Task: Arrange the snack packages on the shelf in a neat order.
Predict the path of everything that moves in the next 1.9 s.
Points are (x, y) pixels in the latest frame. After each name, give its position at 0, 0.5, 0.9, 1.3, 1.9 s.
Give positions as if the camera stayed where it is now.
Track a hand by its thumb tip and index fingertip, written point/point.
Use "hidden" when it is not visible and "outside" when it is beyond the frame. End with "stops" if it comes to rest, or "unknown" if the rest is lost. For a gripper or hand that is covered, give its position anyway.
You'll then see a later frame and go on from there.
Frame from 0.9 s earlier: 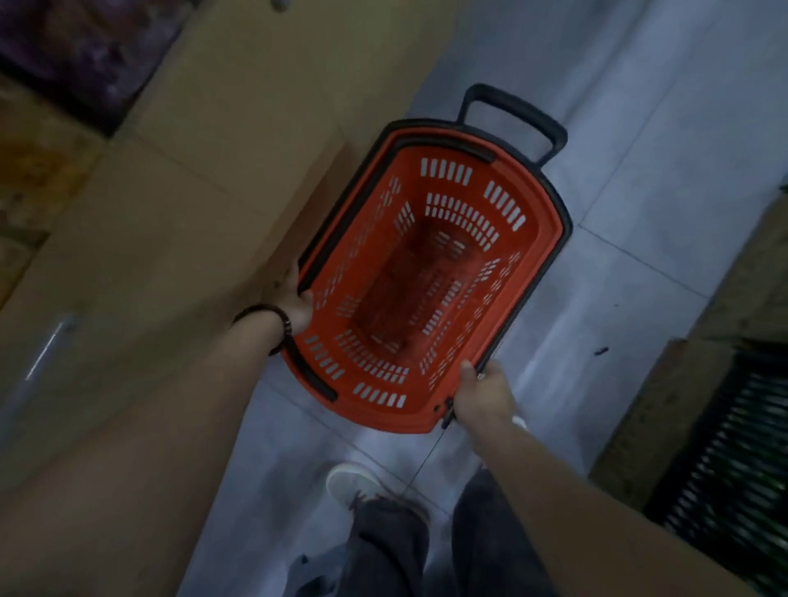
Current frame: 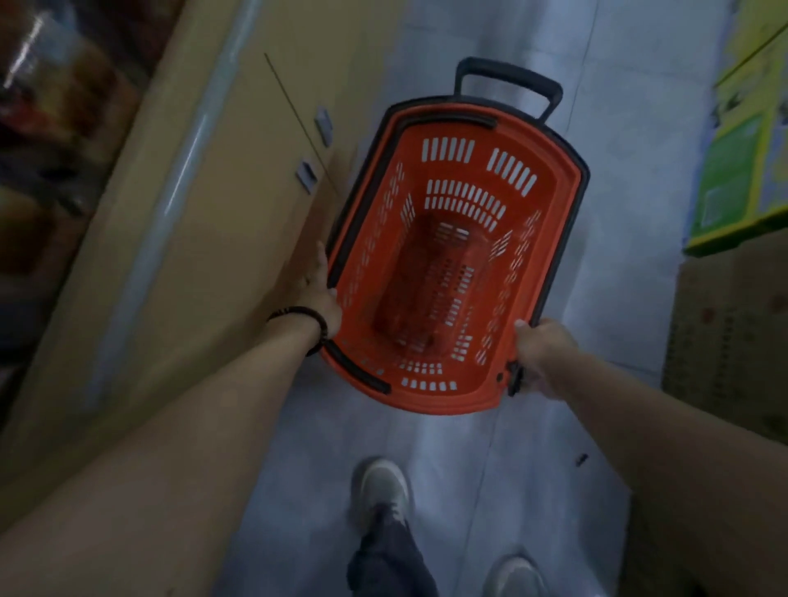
red plastic shopping basket: (448, 256) (503, 126) (555, 33) outside outside
left hand: (327, 287)/(317, 241) (383, 148)/(374, 101) (450, 40)/outside outside outside
right hand: (511, 319)/(509, 332) (556, 194)/(552, 201) (608, 113)/(605, 133) outside/(683, 19) outside

